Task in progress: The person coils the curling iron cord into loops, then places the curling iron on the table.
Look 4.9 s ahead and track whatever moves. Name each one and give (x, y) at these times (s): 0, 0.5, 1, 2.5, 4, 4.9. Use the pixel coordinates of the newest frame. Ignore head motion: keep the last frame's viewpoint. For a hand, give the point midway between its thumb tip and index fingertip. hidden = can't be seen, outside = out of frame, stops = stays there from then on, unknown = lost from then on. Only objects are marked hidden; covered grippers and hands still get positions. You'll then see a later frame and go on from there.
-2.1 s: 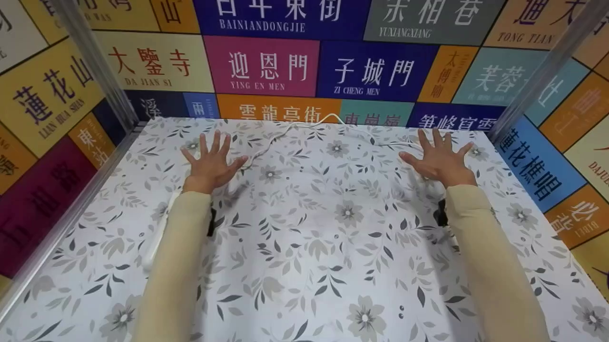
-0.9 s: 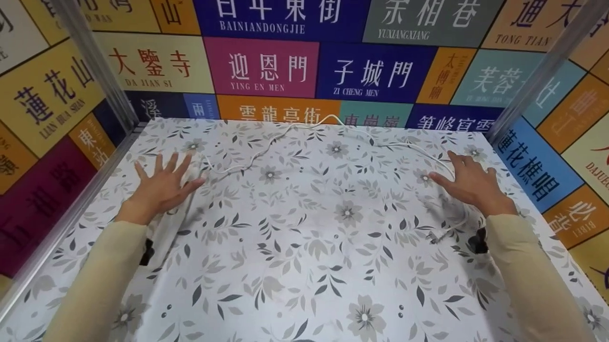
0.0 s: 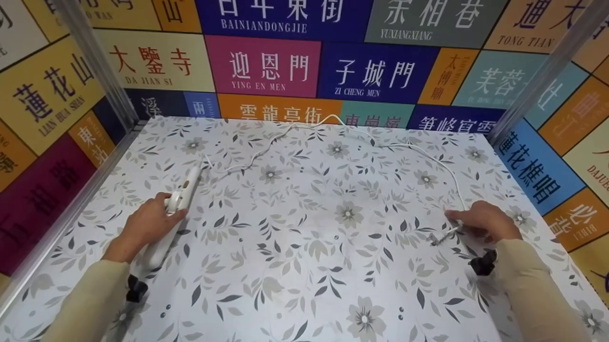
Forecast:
white curling iron with cord: (175, 211) (176, 209) (178, 211) (271, 167) (301, 173) (303, 189)
left hand: (186, 199) (184, 209) (188, 205) (281, 161) (307, 163) (305, 182)
right hand: (461, 215) (458, 220) (469, 201) (473, 176) (355, 175) (368, 182)

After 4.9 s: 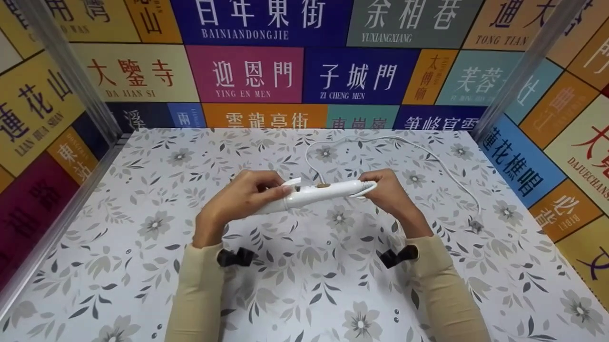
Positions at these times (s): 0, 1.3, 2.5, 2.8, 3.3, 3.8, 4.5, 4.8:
white curling iron with cord: (290, 199) (281, 181) (293, 202) (296, 205) (296, 204) (291, 187) (275, 180) (283, 188)
left hand: (294, 189) (288, 172) (300, 193) (304, 198) (304, 196) (297, 178) (281, 167) (290, 176)

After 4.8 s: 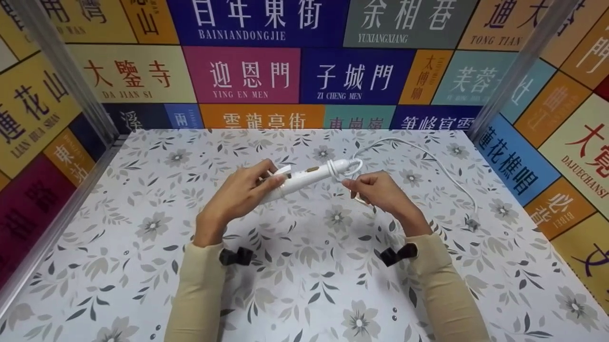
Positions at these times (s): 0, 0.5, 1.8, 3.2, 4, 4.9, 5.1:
white curling iron with cord: (281, 187) (292, 201) (294, 202) (283, 179) (303, 203) (305, 205) (302, 201)
left hand: (287, 175) (303, 197) (306, 200) (291, 180) (315, 205) (314, 207) (313, 201)
right hand: (354, 185) (355, 179) (352, 180) (349, 187) (364, 169) (354, 178) (354, 177)

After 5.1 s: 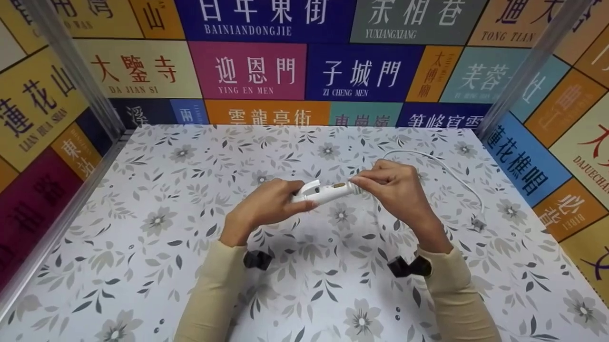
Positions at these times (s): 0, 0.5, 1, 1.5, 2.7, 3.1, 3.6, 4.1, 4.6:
white curling iron with cord: (306, 199) (301, 185) (295, 180) (293, 179) (308, 210) (308, 211) (306, 202) (299, 185) (292, 178)
left hand: (317, 199) (311, 186) (307, 179) (304, 178) (321, 212) (319, 213) (313, 204) (307, 187) (304, 177)

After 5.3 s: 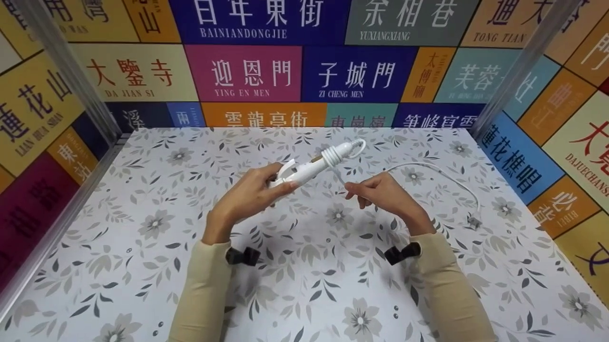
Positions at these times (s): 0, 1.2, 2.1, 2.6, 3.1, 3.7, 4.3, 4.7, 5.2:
white curling iron with cord: (289, 181) (305, 209) (304, 208) (300, 198) (292, 187) (289, 185) (297, 194) (301, 198) (305, 214)
left hand: (301, 177) (317, 211) (314, 209) (307, 199) (300, 189) (301, 186) (307, 193) (310, 200) (315, 215)
right hand: (355, 190) (356, 181) (350, 183) (347, 186) (342, 191) (349, 195) (353, 197) (357, 190) (351, 192)

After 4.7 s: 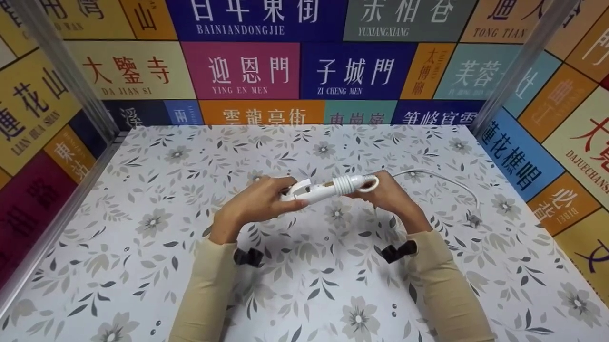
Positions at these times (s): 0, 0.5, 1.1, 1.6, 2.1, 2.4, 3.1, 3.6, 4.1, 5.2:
white curling iron with cord: (299, 196) (302, 212) (304, 211) (302, 202) (296, 190) (294, 184) (291, 179) (293, 181) (295, 181) (308, 210)
left hand: (308, 198) (313, 213) (313, 213) (307, 203) (303, 190) (302, 184) (299, 179) (305, 182) (306, 185) (314, 214)
right hand: (355, 188) (349, 190) (343, 187) (337, 183) (336, 178) (339, 177) (345, 181) (347, 183) (349, 185) (355, 183)

